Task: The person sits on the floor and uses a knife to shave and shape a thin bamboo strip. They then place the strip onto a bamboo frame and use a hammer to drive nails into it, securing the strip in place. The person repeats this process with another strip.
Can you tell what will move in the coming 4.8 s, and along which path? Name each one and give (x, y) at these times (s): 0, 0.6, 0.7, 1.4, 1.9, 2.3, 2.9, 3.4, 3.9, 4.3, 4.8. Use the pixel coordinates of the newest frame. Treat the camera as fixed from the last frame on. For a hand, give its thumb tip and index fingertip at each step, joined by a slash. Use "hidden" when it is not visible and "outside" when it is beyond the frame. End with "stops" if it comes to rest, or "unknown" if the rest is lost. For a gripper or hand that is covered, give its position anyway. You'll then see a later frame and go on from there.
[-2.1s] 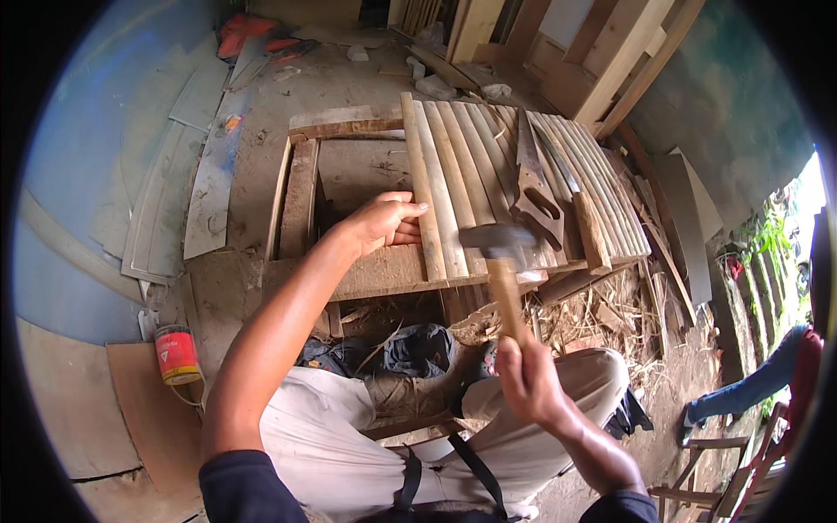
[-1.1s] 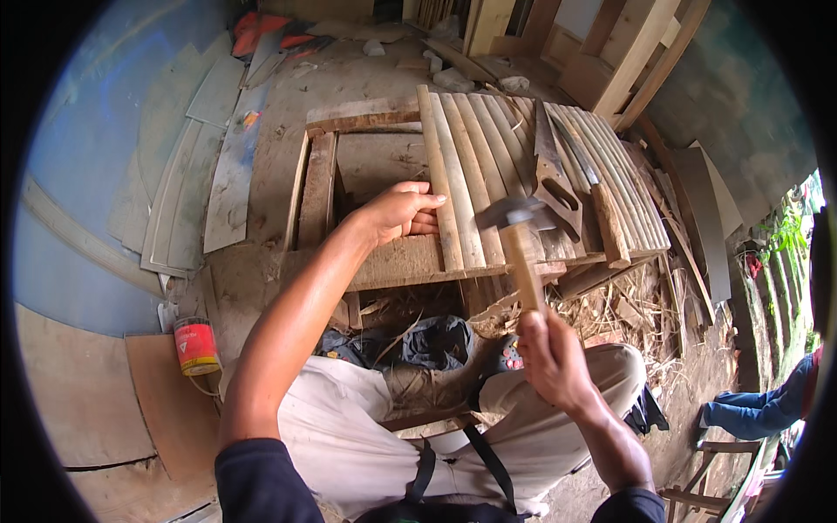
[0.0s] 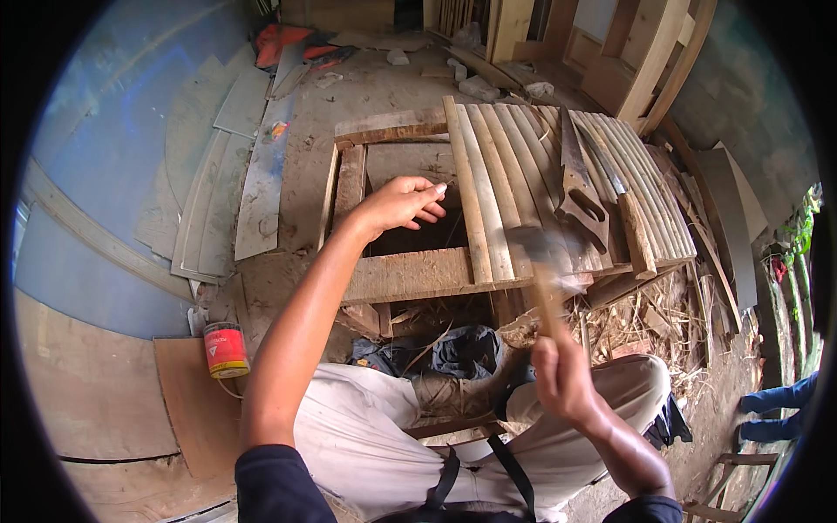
claw hammer with wooden handle: (547, 290) (456, 383) (483, 374) (496, 369) (509, 360) (514, 366) (506, 363) (504, 360) (506, 359) (524, 362) (555, 261)
left hand: (443, 184)/(439, 199) (294, 312)/(297, 306) (260, 337)/(259, 331) (447, 379)/(449, 369) (445, 356)/(446, 355) (453, 360)/(453, 349) (456, 353)/(457, 348) (454, 352)/(455, 353) (452, 355)/(450, 354) (449, 386)/(443, 381) (458, 120)/(451, 117)
right hand: (543, 338)/(545, 343) (488, 420)/(500, 415) (519, 401)/(534, 387) (522, 373)/(494, 369) (529, 369)/(511, 368) (535, 372)/(528, 372) (527, 369)/(504, 368) (527, 366)/(506, 364) (524, 372)/(528, 365) (549, 375)/(553, 369) (584, 309)/(564, 328)

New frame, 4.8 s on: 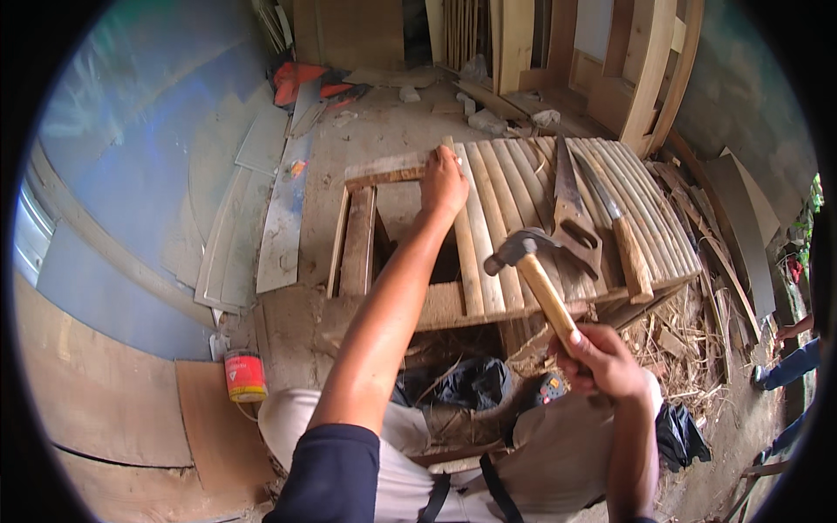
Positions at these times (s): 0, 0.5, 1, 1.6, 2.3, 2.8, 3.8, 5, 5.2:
claw hammer with wooden handle: (543, 292) (547, 297) (563, 271) (522, 189) (498, 154) (475, 148) (466, 154) stops
left hand: (456, 160)/(449, 157) (456, 182)/(452, 172) (457, 180)/(452, 174) (449, 161)/(444, 158) (451, 160)/(447, 157) (443, 155)/(439, 156) (438, 148)/(435, 145) (442, 154)/(437, 155) (444, 153)/(439, 155)
right hand: (572, 336)/(554, 355) (572, 334)/(553, 364) (577, 304)/(558, 329) (507, 211)/(506, 231) (480, 173)/(483, 190) (449, 186)/(481, 178) stops

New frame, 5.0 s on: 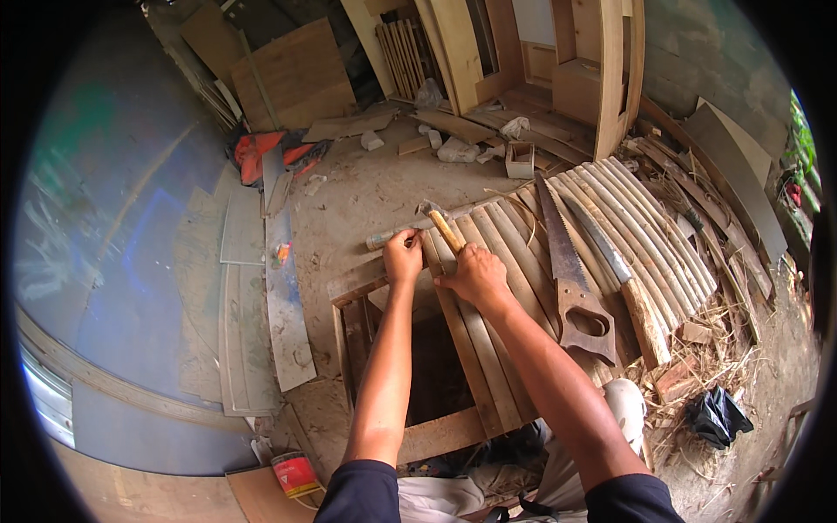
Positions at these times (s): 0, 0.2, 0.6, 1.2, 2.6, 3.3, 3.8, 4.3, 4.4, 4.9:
claw hammer with wooden handle: (446, 233) (445, 232) (454, 225) (435, 234) (454, 236) (460, 240) (434, 230) (427, 228) (420, 218) (427, 210)
left hand: (421, 232)/(416, 233) (423, 233)/(418, 235) (423, 235)/(421, 233) (423, 234)/(422, 234) (427, 238)/(424, 235) (432, 254)/(439, 278) (441, 254)/(443, 274) stops
right hand: (436, 283)/(468, 260) (437, 281)/(467, 260) (452, 251)/(467, 255) (448, 257)/(458, 259) (454, 260)/(467, 270) (458, 264)/(469, 277) (442, 251)/(458, 257) (440, 255)/(458, 256) (438, 254)/(455, 254) (442, 243)/(459, 240)

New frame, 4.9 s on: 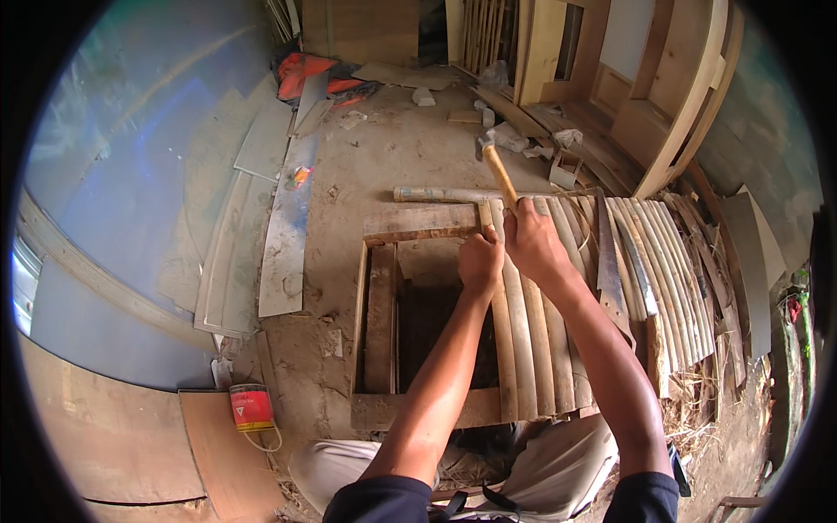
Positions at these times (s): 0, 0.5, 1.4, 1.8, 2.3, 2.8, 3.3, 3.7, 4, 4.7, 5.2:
claw hammer with wooden handle: (502, 180) (496, 190) (512, 171) (516, 181) (522, 153) (506, 201) (553, 131) (540, 178) (553, 170) (566, 314) (574, 305)
left hand: (490, 226)/(485, 247) (490, 226)/(486, 245) (490, 225)/(486, 245) (490, 225)/(486, 245) (491, 224)/(485, 243) (486, 223)/(487, 242) (479, 225)/(485, 243) (479, 225)/(483, 241) (478, 226)/(482, 241) (500, 241)/(463, 221) (470, 275)/(471, 279)
right hand: (507, 218)/(519, 221) (508, 229)/(521, 227) (518, 204)/(527, 210) (524, 216)/(534, 216) (517, 205)/(527, 209) (516, 217)/(526, 222) (534, 190)/(544, 194) (532, 218)/(543, 212) (547, 216)/(541, 236) (546, 360)/(544, 362) (554, 340)/(536, 345)

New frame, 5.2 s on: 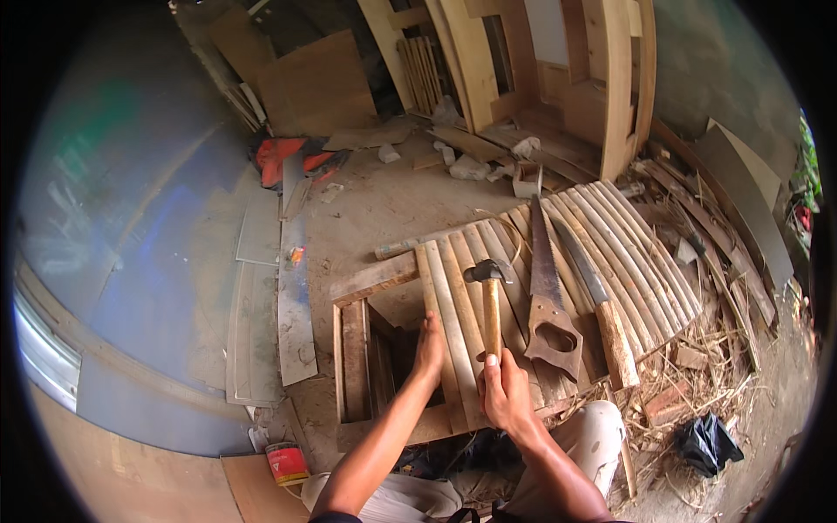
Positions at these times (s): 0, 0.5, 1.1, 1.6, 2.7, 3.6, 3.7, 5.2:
claw hammer with wooden handle: (492, 318) (444, 293) (708, 433) (633, 489) (621, 491) hidden hidden hidden
long knife with wooden handle: (603, 303) (603, 303) (603, 303) (603, 303) (603, 303) (603, 303) (603, 303) (403, 408)
thin split bamboo strip: (628, 468) (628, 468) (628, 468) (628, 468) (658, 436) (502, 321) (484, 325) (93, 281)
left hand: (426, 312)/(438, 315) (408, 365)/(417, 345) (556, 466)/(559, 463) (647, 471)/(653, 461) (619, 423)/(625, 413) (387, 282)/(435, 288) (365, 266)/(421, 273) (140, 371)/(185, 364)
right hand: (490, 353)/(483, 361) (487, 351)/(477, 354) (681, 427)/(684, 418) (597, 495)/(605, 489) (647, 471)/(664, 467) (565, 419)/(570, 433) (547, 428)/(556, 440) (411, 493)/(444, 511)

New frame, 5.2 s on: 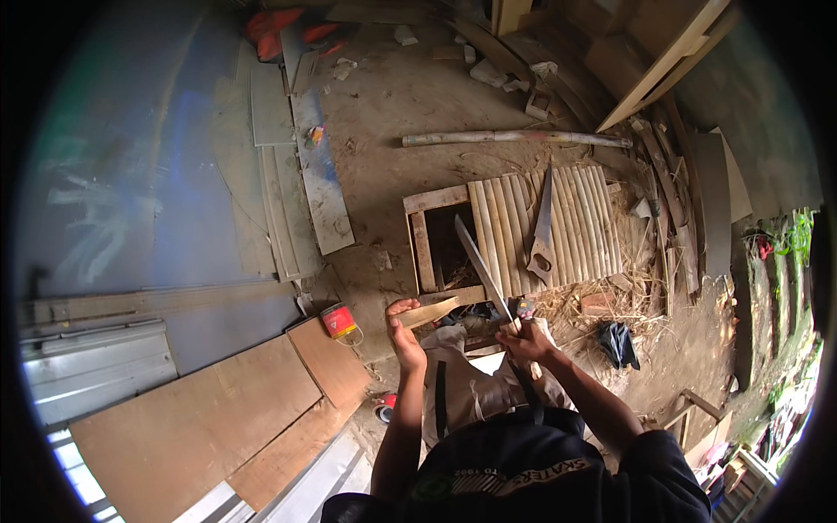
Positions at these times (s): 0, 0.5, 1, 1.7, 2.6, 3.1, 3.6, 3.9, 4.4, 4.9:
long knife with wooden handle: (500, 305) (490, 314) (452, 370) (455, 372) (451, 348) (452, 362) (469, 337) (443, 350) (444, 343) (442, 368)
thin split bamboo strip: (428, 312) (445, 337) (462, 337) (468, 340) (458, 333) (455, 332) (449, 331) (443, 325) (432, 338) (432, 341)
left hand: (395, 322)/(408, 305) (392, 355)/(388, 343) (412, 396)/(419, 380) (433, 402)/(436, 386) (422, 393)/(426, 376) (423, 390)/(429, 374) (415, 381)/(426, 368) (414, 380)/(426, 370) (388, 397)/(397, 385) (386, 398)/(394, 385)
right hand: (500, 333)/(507, 339) (502, 346)/(500, 328) (481, 389)/(483, 374) (489, 395)/(485, 386) (484, 361)/(484, 346) (484, 372)/(482, 363) (481, 361)/(481, 351) (476, 362)/(475, 354) (470, 370)/(474, 365) (476, 367)/(478, 357)

